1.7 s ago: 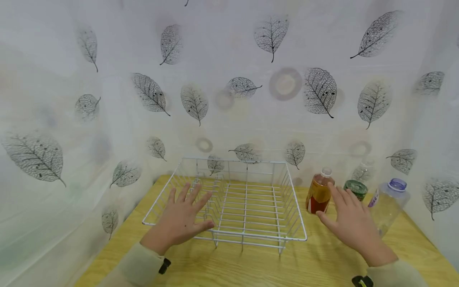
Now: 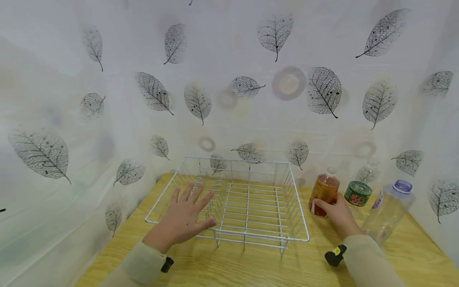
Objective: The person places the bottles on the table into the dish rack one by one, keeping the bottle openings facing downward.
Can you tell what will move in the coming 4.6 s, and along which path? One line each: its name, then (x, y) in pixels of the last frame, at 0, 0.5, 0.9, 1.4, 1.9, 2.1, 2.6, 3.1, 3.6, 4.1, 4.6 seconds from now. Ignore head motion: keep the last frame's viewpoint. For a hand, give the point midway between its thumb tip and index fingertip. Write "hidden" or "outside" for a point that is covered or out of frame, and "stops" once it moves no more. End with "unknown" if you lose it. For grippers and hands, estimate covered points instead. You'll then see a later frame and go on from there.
red and gold label bottle: (324, 194) (326, 190) (316, 182) (284, 193) (255, 217) (250, 220) (250, 223) (250, 223) (252, 219) (259, 208) (266, 205)
right hand: (324, 195) (325, 192) (320, 184) (290, 195) (269, 215) (263, 221) (260, 224) (259, 224) (267, 213) (286, 196) (283, 195)

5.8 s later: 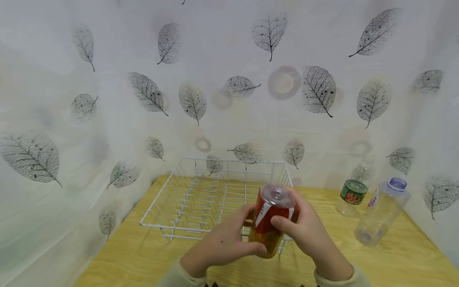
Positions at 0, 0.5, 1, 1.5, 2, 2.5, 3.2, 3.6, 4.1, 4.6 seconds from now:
red and gold label bottle: (270, 225) (269, 226) (268, 227) (268, 227) (269, 223) (275, 189) (252, 153) (244, 157) (239, 166) (238, 166)
left hand: (267, 227) (221, 199) (182, 188) (164, 191) (160, 196) stops
right hand: (270, 202) (268, 203) (266, 203) (267, 203) (272, 199) (281, 170) (255, 137) (247, 142) (241, 152) (242, 155)

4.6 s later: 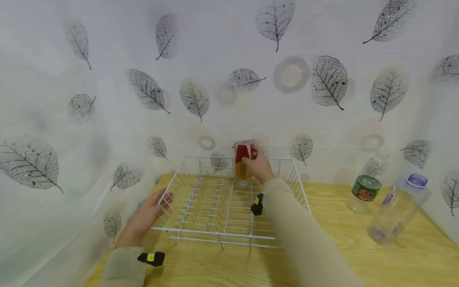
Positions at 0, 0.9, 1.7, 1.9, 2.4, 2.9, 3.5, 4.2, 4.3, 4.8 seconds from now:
clear bottle with purple neck: (399, 210) (399, 210) (399, 210) (399, 210) (399, 210) (399, 210) (401, 213) (405, 212) (405, 211) (382, 203)
right hand: (248, 152) (272, 134) (347, 143) (377, 152) (436, 184) (409, 204) (392, 213) (387, 213) (386, 210) (364, 199)

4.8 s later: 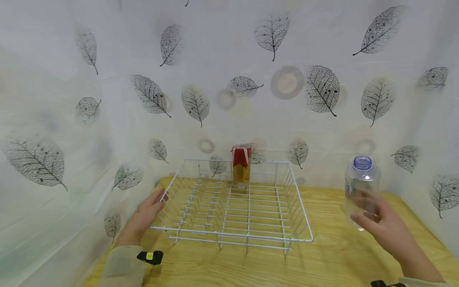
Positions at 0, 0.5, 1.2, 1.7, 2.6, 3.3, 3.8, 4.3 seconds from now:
clear bottle with purple neck: (362, 194) (317, 181) (262, 212) (257, 228) (256, 235) (266, 226) (268, 224) (276, 235)
left hand: (163, 194) (171, 182) (237, 208) (253, 234) (251, 239) (257, 233) (266, 232) (272, 243)
right hand: (355, 200) (330, 198) (282, 215) (267, 231) (264, 235) (290, 201) (282, 201) (274, 211)

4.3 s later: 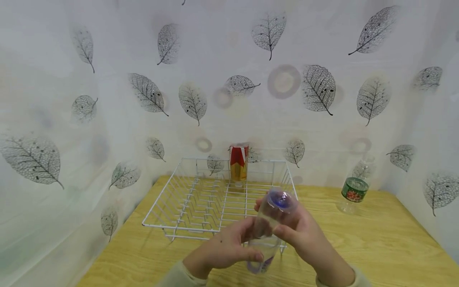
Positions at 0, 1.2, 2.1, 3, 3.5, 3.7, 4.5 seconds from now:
clear bottle with purple neck: (270, 231) (273, 230) (276, 226) (291, 190) (292, 170) (286, 163) (266, 152)
left hand: (268, 241) (207, 188) (163, 193) (158, 197) stops
right hand: (269, 208) (270, 207) (274, 202) (302, 164) (295, 150) (288, 140) (271, 132)

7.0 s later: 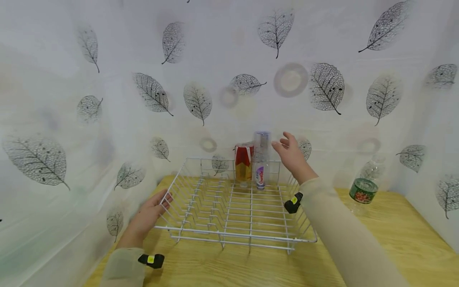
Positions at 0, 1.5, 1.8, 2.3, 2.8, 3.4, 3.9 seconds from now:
right hand: (279, 136) (384, 176) (385, 186) (371, 193) unknown

